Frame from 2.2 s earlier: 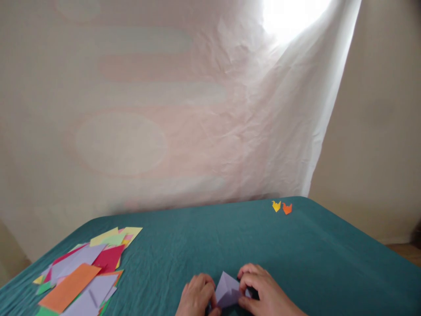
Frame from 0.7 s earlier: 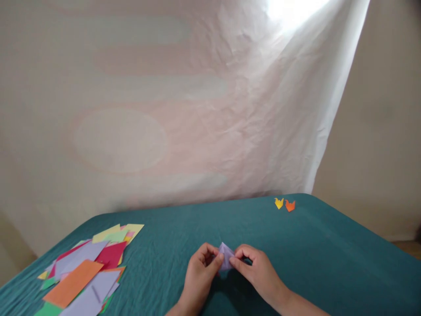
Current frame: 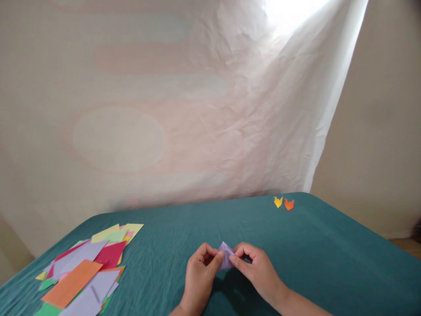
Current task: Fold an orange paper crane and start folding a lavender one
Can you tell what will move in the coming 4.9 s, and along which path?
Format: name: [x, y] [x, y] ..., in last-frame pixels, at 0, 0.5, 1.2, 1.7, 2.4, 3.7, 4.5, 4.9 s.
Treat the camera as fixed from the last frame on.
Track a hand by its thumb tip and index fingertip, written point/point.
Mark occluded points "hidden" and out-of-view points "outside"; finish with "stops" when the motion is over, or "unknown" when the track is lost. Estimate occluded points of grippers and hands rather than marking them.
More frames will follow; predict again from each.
lavender origami paper: [226, 255] [225, 255] [225, 259] [223, 264] [223, 265] [223, 270] stops
left hand: [224, 252]/[219, 261] [224, 252]/[219, 261] [225, 253]/[224, 245] [224, 254]/[228, 259] [224, 254]/[227, 262] [222, 253]/[225, 261] [225, 254]/[227, 254] [225, 255]/[227, 254]

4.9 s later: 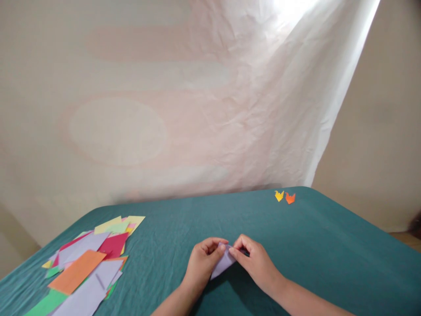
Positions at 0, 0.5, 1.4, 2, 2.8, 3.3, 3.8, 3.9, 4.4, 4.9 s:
lavender origami paper: [224, 261] [224, 261] [224, 274] [220, 273] [224, 276] [225, 276] [225, 274] [224, 276] [229, 268] [236, 289]
left hand: [227, 246]/[228, 245] [226, 246]/[227, 247] [220, 261]/[223, 264] [219, 265]/[229, 268] [225, 290]/[231, 272] [217, 293]/[228, 270] [200, 294]/[207, 250] [197, 289]/[204, 248] [217, 279]/[228, 254] [225, 288]/[237, 291]
right hand: [232, 248]/[237, 256] [231, 250]/[236, 257] [231, 263]/[231, 265] [228, 296]/[220, 285] [238, 292]/[233, 288] [252, 290]/[243, 285] [262, 281]/[251, 286] [266, 278]/[250, 281] [268, 274]/[247, 261] [251, 300]/[235, 286]

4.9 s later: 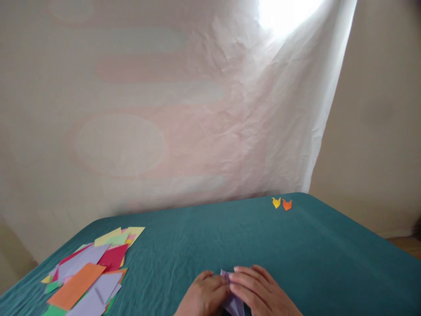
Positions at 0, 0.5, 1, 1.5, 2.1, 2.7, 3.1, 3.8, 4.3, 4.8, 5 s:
left hand: [221, 297]/[233, 300] [224, 295]/[224, 306] [222, 313]/[223, 311] [219, 296]/[215, 302] [219, 293]/[215, 301] [217, 288]/[215, 301] stops
right hand: [244, 306]/[229, 293] [242, 304]/[238, 294] [243, 305]/[246, 305] [245, 289]/[250, 298] [246, 285]/[250, 295] stops

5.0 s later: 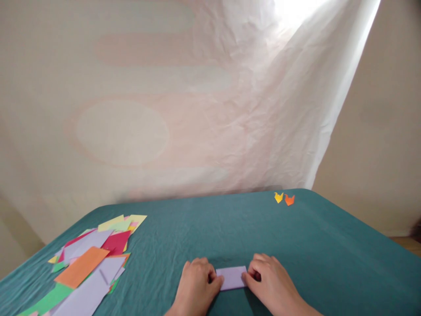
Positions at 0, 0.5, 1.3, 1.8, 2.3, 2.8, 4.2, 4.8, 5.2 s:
lavender origami paper: [231, 277] [231, 277] [233, 277] [232, 269] [233, 269] [232, 267] [231, 269] stops
left hand: [220, 276]/[216, 287] [220, 275]/[216, 287] [218, 281]/[222, 271] [220, 263]/[230, 261] [224, 263]/[234, 264] [224, 259]/[229, 268] [218, 261]/[223, 269] [220, 263]/[229, 268] [223, 271]/[230, 279]
right hand: [248, 273]/[253, 283] [248, 273]/[253, 283] [250, 274]/[241, 267] [239, 262]/[233, 263] [239, 255]/[233, 259] [239, 257]/[229, 257] [239, 258]/[233, 263] [238, 258]/[233, 267] [234, 278]/[228, 281]

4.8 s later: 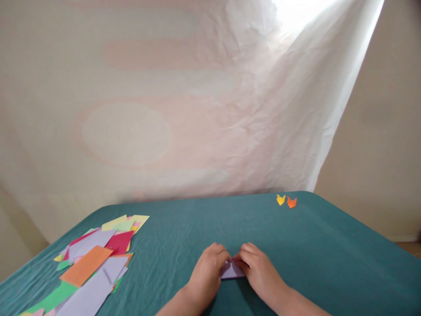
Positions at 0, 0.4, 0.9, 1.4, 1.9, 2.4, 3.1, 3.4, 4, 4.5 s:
left hand: [222, 264]/[231, 268] [225, 271]/[232, 279] [230, 275]/[233, 273] [219, 278]/[231, 263] [223, 280]/[233, 255] [228, 260]/[235, 267] [225, 280]/[227, 282] [223, 273]/[221, 278] [221, 269]/[219, 277] [226, 278]/[239, 268]
right hand: [240, 259]/[235, 268] [236, 279]/[230, 281] [245, 287]/[237, 284] [255, 281]/[250, 285] [266, 266]/[246, 253] [255, 273]/[238, 265] [248, 276]/[247, 279] [245, 268]/[251, 276] [245, 263]/[249, 273] [246, 263]/[249, 272]

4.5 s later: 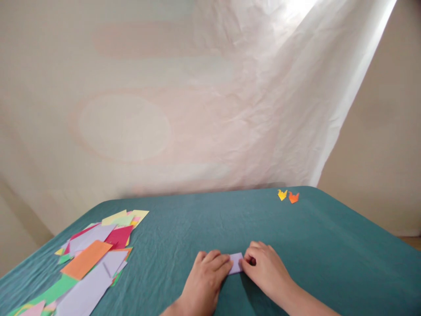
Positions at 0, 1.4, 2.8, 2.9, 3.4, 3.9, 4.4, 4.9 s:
lavender origami paper: [234, 263] [233, 263] [227, 249] [227, 250] [227, 254] stops
left hand: [224, 276]/[237, 265] [226, 266]/[230, 255] [221, 243]/[229, 244] [221, 242]/[229, 245] [219, 245]/[222, 252] [221, 251]/[228, 256] [223, 258]/[228, 255] [222, 261]/[227, 252]
right hand: [246, 260]/[249, 270] [246, 263]/[241, 253] [233, 241]/[224, 240] [233, 242]/[224, 240] [232, 244]/[225, 247] [234, 245]/[229, 249] [235, 269]/[230, 270] [244, 260]/[243, 271]

